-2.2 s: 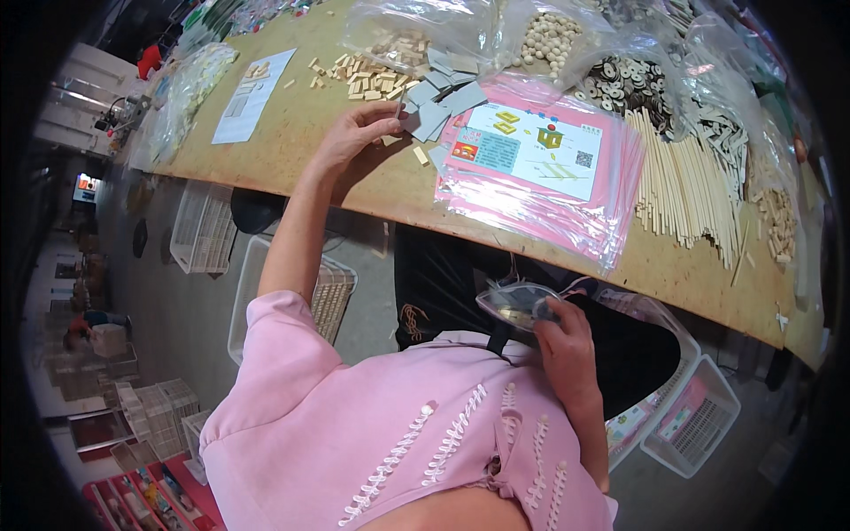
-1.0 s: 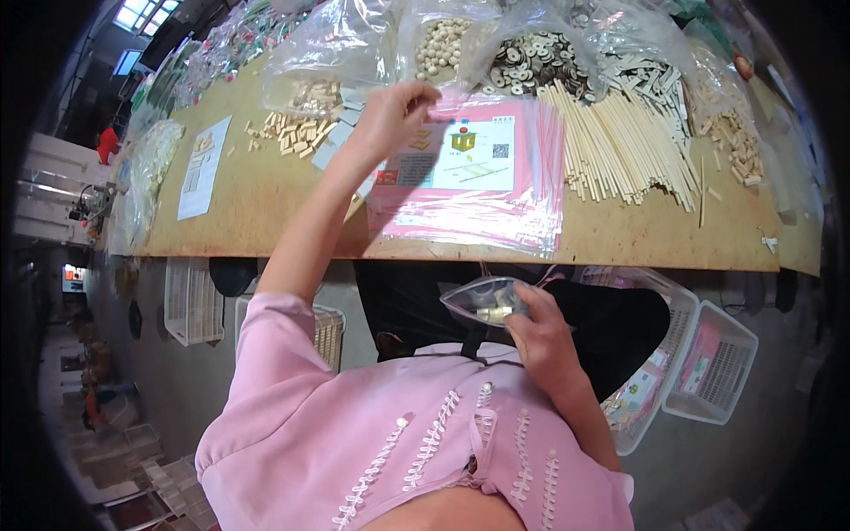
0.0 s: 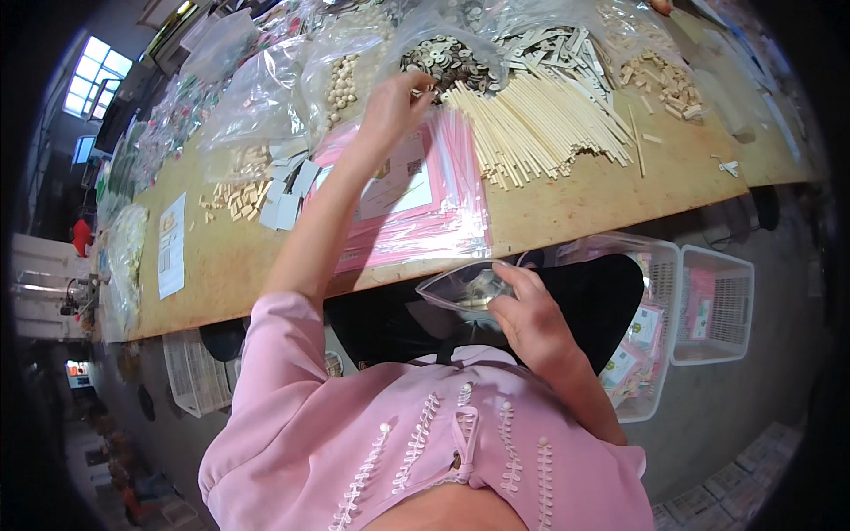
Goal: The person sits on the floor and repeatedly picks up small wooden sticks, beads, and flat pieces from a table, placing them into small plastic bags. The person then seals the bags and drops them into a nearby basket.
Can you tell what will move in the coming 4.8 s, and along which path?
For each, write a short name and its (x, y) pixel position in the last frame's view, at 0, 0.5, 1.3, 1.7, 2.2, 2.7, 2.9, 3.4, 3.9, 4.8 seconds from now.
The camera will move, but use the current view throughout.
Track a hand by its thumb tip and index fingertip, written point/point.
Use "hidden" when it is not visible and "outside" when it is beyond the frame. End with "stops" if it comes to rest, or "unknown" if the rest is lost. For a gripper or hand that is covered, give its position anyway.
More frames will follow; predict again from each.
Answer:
pink printed zip bag: (467, 285) (498, 280) (501, 272) (512, 277) (511, 263) (542, 247) (564, 235) (563, 241) (567, 238) (564, 260)
bunch of long wooden sticks: hidden hidden hidden (504, 134) (509, 223) hidden hidden hidden hidden hidden
bunch of flat wooden strips: hidden hidden hidden hidden hidden hidden hidden (553, 62) (579, 54) (564, 246)
left hand: (429, 97)/(428, 85) (438, 98)/(431, 93) (515, 170)/(534, 159) (496, 132)/(507, 129) (511, 237)/(518, 215) (508, 251)/(503, 243) (532, 239)/(524, 230) (532, 266)/(522, 257) (533, 264)/(521, 253) (526, 273)/(545, 256)
right hand: (496, 313)/(492, 303) (527, 309)/(526, 301) (528, 301)/(527, 291) (541, 310)/(540, 301) (539, 289)/(537, 281) (573, 272)/(571, 263) (614, 177)/(610, 170) (562, 64)/(552, 57) (574, 54)/(578, 47) (581, 259)/(580, 240)

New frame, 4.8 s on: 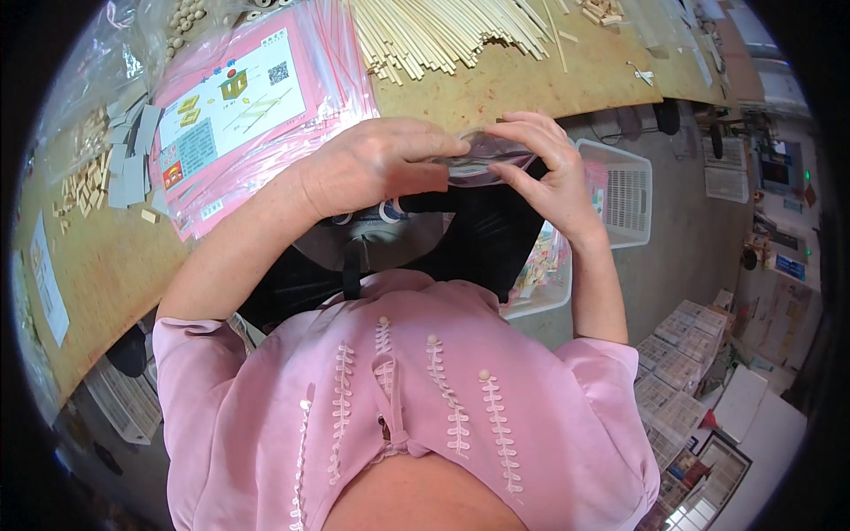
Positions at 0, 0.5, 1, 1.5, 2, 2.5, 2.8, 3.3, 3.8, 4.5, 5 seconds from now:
pink printed zip bag: (478, 159) (480, 162) (476, 165) (473, 170) (473, 169) (477, 164) (479, 160) (475, 153) (462, 169) (432, 204) (413, 205)
bunch of small wooden blocks: hidden hidden (577, 27) (592, 15) (601, 15) (586, 32) (577, 42) (565, 49) (506, 143) (454, 193) hidden
left hand: (435, 180)/(456, 157) (424, 186)/(427, 175) (418, 188)/(422, 176) (424, 189)/(434, 166) (423, 188)/(430, 170) (413, 184)/(423, 171) (417, 180)/(428, 167) (432, 171)/(428, 161) (414, 202)/(421, 190) (403, 230)/(411, 219) (348, 230)/(356, 209)
right hand: (497, 157)/(496, 136) (567, 32)/(566, 29) (576, 27)/(577, 28) (592, 20)/(592, 18) (584, 20)/(593, 24) (573, 37)/(580, 39) (569, 45)/(571, 41) (568, 51)/(571, 44) (498, 152)/(487, 136) (461, 203)/(460, 187) (479, 199)/(473, 191)

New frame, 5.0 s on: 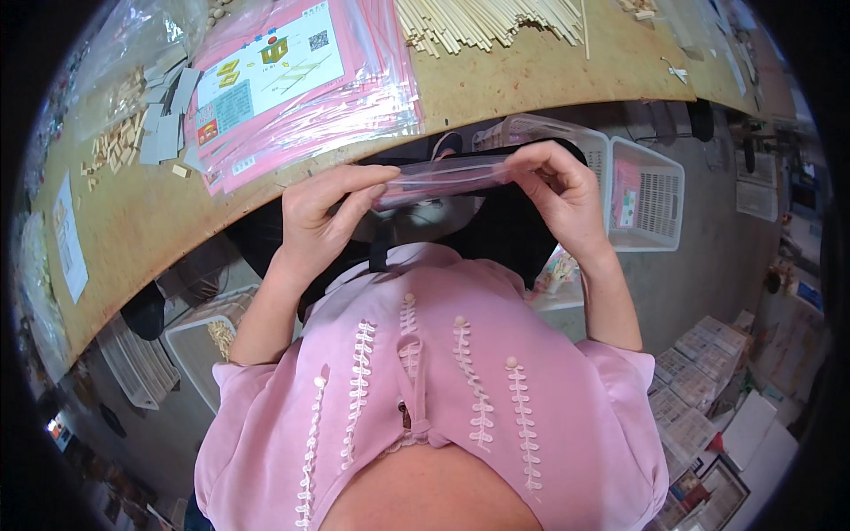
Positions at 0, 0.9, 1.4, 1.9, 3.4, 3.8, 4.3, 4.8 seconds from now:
pink printed zip bag: (445, 178) (467, 222) (633, 203) (596, 226) stops
pink printed zip bag: (266, 72) (266, 72) (266, 72) (267, 86) (434, 182) (414, 189) (381, 196) (400, 198)
left hand: (378, 194)/(388, 173) (462, 215)/(463, 213) (382, 94)/(349, 39) (340, 124)/(337, 114) (396, 220)/(401, 209) (370, 179)/(368, 181) (361, 208)/(356, 211) (177, 168)/(171, 161)
right hand: (511, 175)/(505, 166) (573, 203)/(577, 198) (633, 230)/(640, 219) (424, 100)/(399, 121) (414, 202)/(413, 216) (412, 223)/(417, 230) (430, 199)/(416, 189) (434, 204)/(418, 197)

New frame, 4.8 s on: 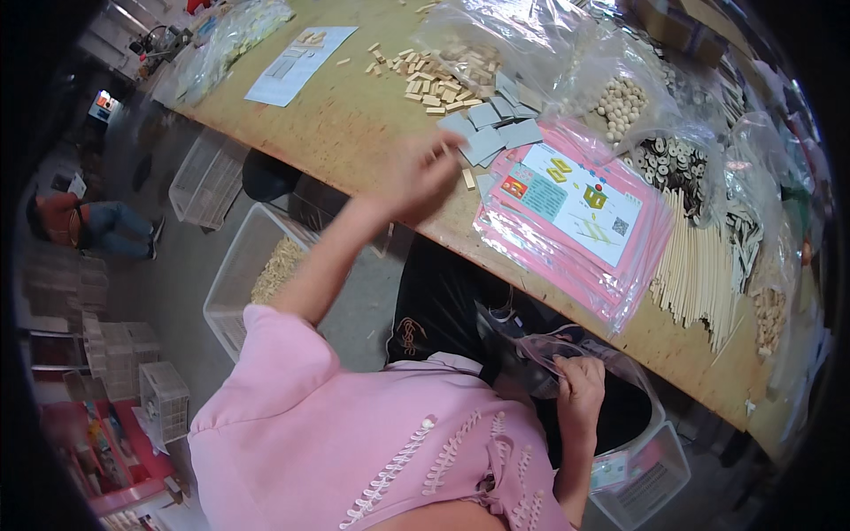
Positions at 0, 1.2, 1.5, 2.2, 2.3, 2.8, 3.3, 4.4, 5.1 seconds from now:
pink printed zip bag: (551, 353) (539, 352) (521, 339) (511, 326) (514, 329) (506, 316) (511, 325) (530, 330) (560, 327)
bunch of short wooden blocks: hidden (420, 131) (414, 132) (518, 335) (519, 337) (513, 328) (520, 340) hidden hidden
grey flat card: (482, 145) (482, 145) (482, 145) (478, 138) (476, 135) (524, 143) (526, 140) hidden hidden
left hand: (460, 167)/(459, 156) (416, 129)/(412, 116) (421, 143)/(419, 123) (474, 152)/(456, 130) (469, 150)/(454, 131) (514, 152)/(509, 135) (516, 143)/(510, 130) (581, 101)/(584, 97) (648, 241)/(654, 232)
right hand: (559, 374)/(557, 362) (558, 372)/(557, 362) (549, 362)/(550, 351) (539, 357)/(538, 354) (540, 361)/(539, 357) (532, 349)/(532, 345) (537, 357)/(538, 352) (550, 373)/(551, 367) (578, 371)/(583, 362)

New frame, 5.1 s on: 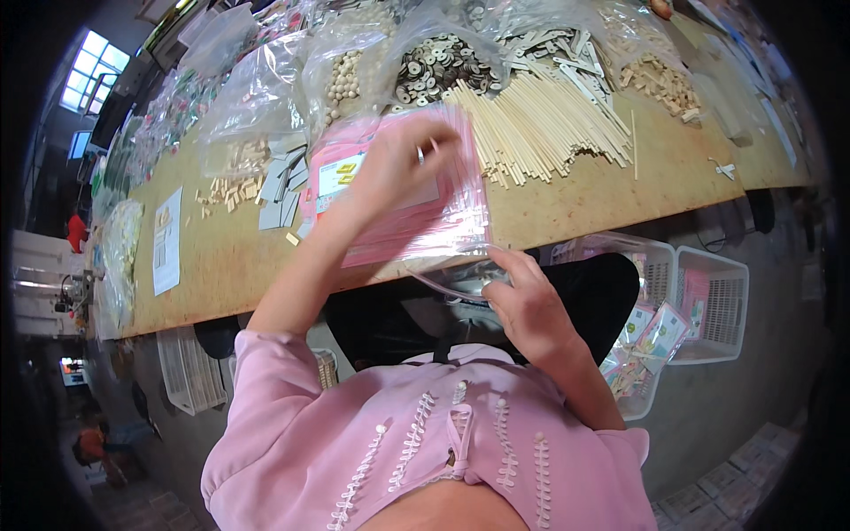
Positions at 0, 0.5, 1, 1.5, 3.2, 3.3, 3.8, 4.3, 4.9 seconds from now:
pink printed zip bag: (462, 276) (483, 280) (486, 271) (509, 267) (527, 242) (530, 244) (538, 239) (536, 268) (532, 266)
small wooden disc: hidden (421, 88) (504, 193) hidden hidden hidden hidden hidden hidden
bunch of long wooden sticks: hidden hidden hidden hidden (593, 150) (570, 183) (543, 227) hidden hidden
left hand: (448, 152)/(449, 139) (419, 84)/(420, 79) (492, 183)/(498, 177) (513, 212)/(514, 204) (488, 247)/(494, 240) (488, 250)/(494, 242) (491, 264)/(492, 252) (485, 279)/(494, 271) (487, 286)/(486, 277)
right hand: (494, 300)/(489, 291) (512, 309)/(510, 299) (515, 300)/(512, 289) (536, 298)/(533, 288) (579, 155)/(576, 144) (562, 195)/(562, 182) (565, 233)/(565, 213) (598, 92)/(593, 91) (587, 80)/(596, 76)

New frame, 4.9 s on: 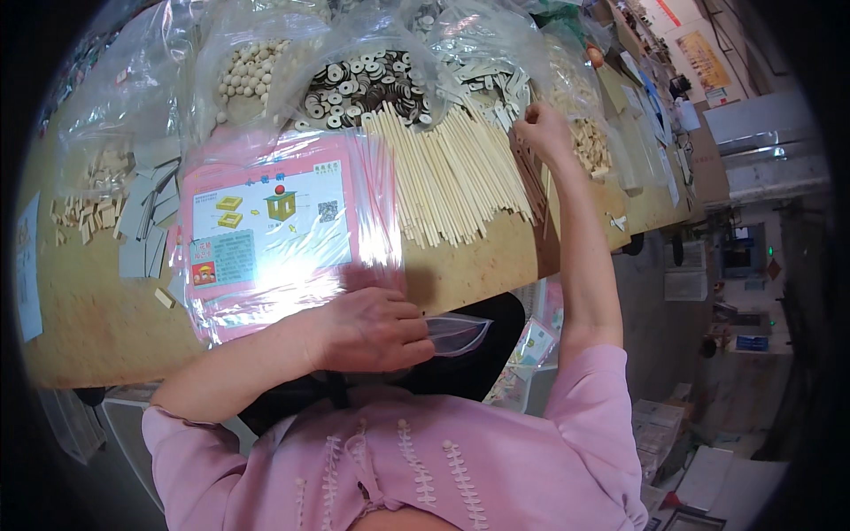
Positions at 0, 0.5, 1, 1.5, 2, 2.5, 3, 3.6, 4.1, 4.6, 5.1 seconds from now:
pink printed zip bag: (454, 333) (453, 327) (470, 325) (457, 324) (461, 323) (463, 327) (455, 328) (456, 325) (459, 328) (440, 348) (418, 375)
bunch of flat wooden strips: (523, 106) (518, 108) (549, 194) (467, 311) hidden hidden hidden hidden hidden hidden hidden
bunch of small wooden blocks: hidden hidden hidden hidden hidden hidden hidden (558, 138) (573, 219) (453, 347) hidden
left hand: (404, 351)/(405, 344) (402, 341)/(411, 337) (430, 337)/(439, 313) (430, 335)/(446, 314) (425, 337)/(443, 316) (404, 340)/(413, 331) (406, 346)/(417, 324) (408, 344)/(420, 324) (405, 341)/(411, 330) (405, 358)/(417, 348) (388, 392)/(395, 385)
right hand: (514, 122)/(522, 120) (514, 130)/(516, 128) (538, 220)/(533, 211) (497, 328)/(493, 317) (497, 326)/(493, 308) (549, 201)/(548, 202) (555, 129)/(572, 132) (552, 143)/(563, 147) (574, 230)/(564, 211) (456, 365)/(452, 337) (446, 392)/(441, 375)

